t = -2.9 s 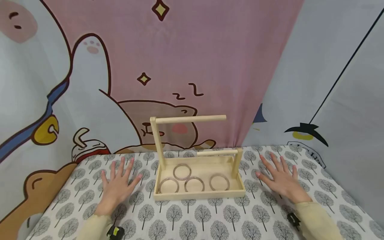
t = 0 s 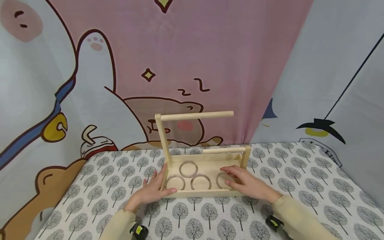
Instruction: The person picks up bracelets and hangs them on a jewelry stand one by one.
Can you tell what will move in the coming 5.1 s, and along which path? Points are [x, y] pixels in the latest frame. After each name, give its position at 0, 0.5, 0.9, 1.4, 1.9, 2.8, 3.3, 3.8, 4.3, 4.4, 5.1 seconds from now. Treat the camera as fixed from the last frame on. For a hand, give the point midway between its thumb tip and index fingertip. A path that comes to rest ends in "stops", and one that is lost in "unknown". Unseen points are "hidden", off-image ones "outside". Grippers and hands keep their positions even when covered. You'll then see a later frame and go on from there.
translucent pale pink bangle: [226, 181] [226, 181] [225, 182] [224, 182] [223, 182] [223, 181] [221, 180] [219, 182] [219, 184] [219, 184] [218, 179]
right hand: [227, 175] [224, 177] [223, 178] [221, 182] [221, 183] [220, 177] [221, 176] [221, 178] [220, 181] [221, 181] [220, 178]

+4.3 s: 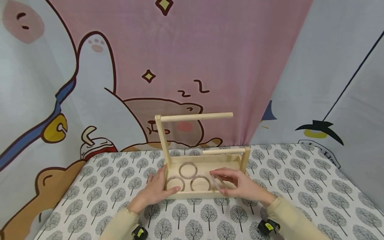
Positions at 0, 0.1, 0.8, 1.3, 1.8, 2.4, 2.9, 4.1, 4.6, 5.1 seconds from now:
translucent pale pink bangle: [218, 185] [219, 185] [218, 180] [220, 171] [228, 163] [238, 142] [239, 125] [220, 113] [211, 113] [205, 117]
right hand: [220, 182] [220, 182] [220, 179] [222, 171] [230, 160] [241, 139] [243, 122] [224, 112] [215, 112] [209, 116]

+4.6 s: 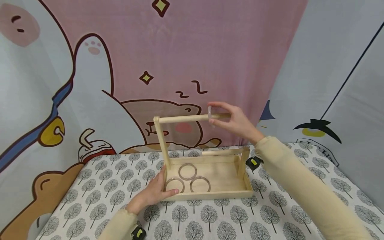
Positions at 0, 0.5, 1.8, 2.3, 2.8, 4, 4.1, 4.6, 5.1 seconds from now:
translucent pale pink bangle: [209, 114] [203, 118] [186, 123] stops
right hand: [213, 113] [207, 117] [188, 120] [189, 120] [188, 119] [203, 130] [204, 134] [205, 148] [200, 158]

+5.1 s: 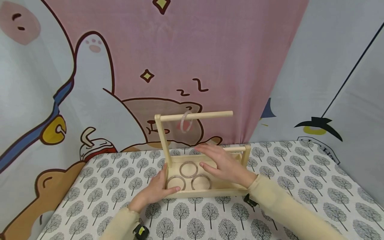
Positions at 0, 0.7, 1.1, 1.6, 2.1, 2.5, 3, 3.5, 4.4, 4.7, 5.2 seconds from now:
right hand: [201, 156] [190, 169] [190, 172] [194, 178] [199, 180] [200, 181] [198, 183] [205, 182] [208, 180] [205, 178] [202, 177]

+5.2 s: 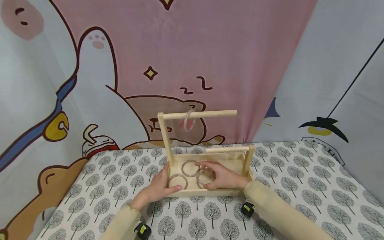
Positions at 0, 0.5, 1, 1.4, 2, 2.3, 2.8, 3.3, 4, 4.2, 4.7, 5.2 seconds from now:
translucent pale pink bangle: [205, 178] [201, 178] [196, 176] [196, 175] [208, 164] [215, 159] [225, 153] [234, 140] [244, 116] [238, 114] [225, 115] [219, 115]
right hand: [204, 176] [200, 178] [197, 176] [196, 174] [209, 163] [217, 158] [227, 152] [238, 140] [247, 115] [242, 113] [230, 113] [224, 114]

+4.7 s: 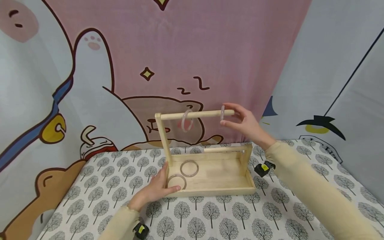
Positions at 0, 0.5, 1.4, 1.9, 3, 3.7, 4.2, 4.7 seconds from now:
translucent pale pink bangle: [223, 115] [216, 115] [203, 119] stops
right hand: [227, 113] [221, 114] [208, 117] [207, 118] [233, 117] [250, 133] [254, 148] [251, 169]

